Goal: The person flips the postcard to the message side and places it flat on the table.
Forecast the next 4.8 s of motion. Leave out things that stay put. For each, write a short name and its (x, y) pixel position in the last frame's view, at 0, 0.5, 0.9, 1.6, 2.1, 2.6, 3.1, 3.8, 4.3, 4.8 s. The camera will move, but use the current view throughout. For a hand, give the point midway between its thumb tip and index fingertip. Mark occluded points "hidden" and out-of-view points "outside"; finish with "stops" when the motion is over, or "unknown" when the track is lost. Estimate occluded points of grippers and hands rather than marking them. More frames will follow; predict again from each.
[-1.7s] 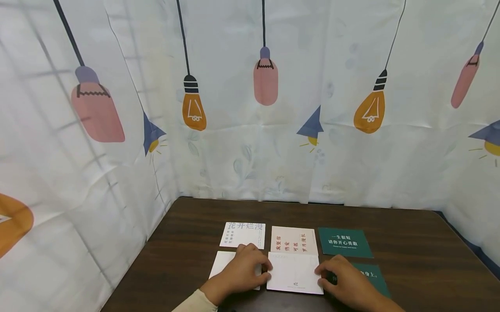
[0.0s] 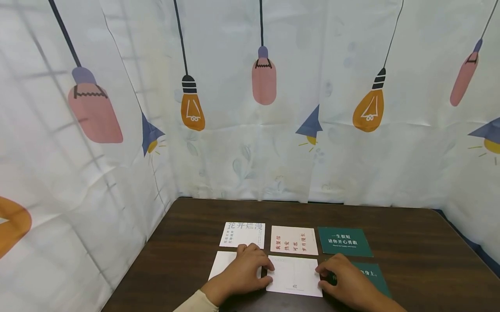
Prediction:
left hand: (265, 280) (274, 278) (280, 279) (290, 280) (298, 279) (304, 281) (310, 279) (318, 278) (322, 277) (324, 273)
right hand: (310, 285) (315, 283) (322, 282) (333, 281) (338, 280) (344, 281) (350, 280) (356, 279) (360, 278) (365, 278)

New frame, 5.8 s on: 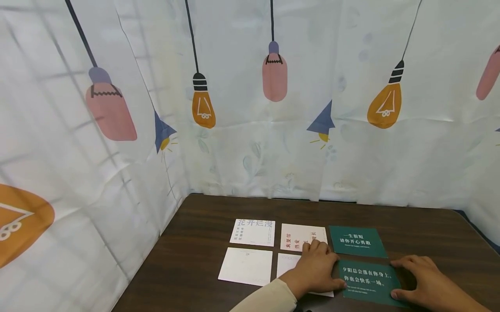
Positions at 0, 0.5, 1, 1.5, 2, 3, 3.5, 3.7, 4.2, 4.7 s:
green postcard with white back: (370, 281) (370, 281) (370, 281) (369, 281) (370, 281) (372, 278) (372, 271) (372, 268) (373, 268) (375, 266)
left hand: (339, 276) (339, 277) (339, 277) (340, 277) (340, 275) (339, 264) (337, 262) (337, 266) stops
right hand: (386, 282) (386, 282) (386, 282) (386, 281) (387, 281) (395, 273) (396, 274) (398, 273) stops

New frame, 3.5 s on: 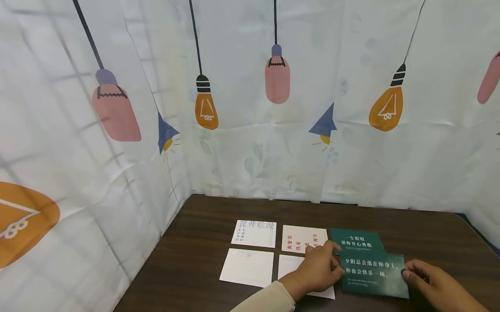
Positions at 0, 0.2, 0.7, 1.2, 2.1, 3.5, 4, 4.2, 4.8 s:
green postcard with white back: (373, 273) (373, 271) (375, 270) (376, 268) (379, 272) (372, 280) stops
left hand: (338, 263) (338, 268) (338, 267) (339, 267) (338, 271) (343, 282) (342, 286) stops
right hand: (398, 277) (399, 276) (401, 276) (402, 277) (404, 277) (394, 287) (391, 289) stops

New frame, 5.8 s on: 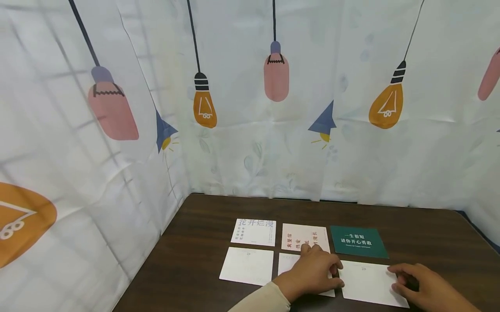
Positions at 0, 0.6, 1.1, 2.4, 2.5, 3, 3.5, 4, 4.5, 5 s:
left hand: (339, 282) (330, 277) (316, 269) (282, 258) (279, 257) (268, 251) (259, 245) (250, 241) (241, 238) (237, 236)
right hand: (386, 284) (374, 276) (366, 270) (342, 258) (340, 257) (332, 253) (323, 250) (316, 247) (308, 245) (304, 243)

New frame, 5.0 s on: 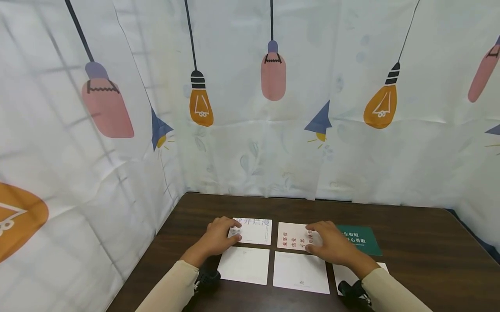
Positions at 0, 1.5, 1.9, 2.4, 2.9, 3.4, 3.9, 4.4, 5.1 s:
left hand: (233, 234) (222, 229) stops
right hand: (299, 241) (284, 236) (280, 236) (274, 234) (270, 234) (265, 232) (263, 232) stops

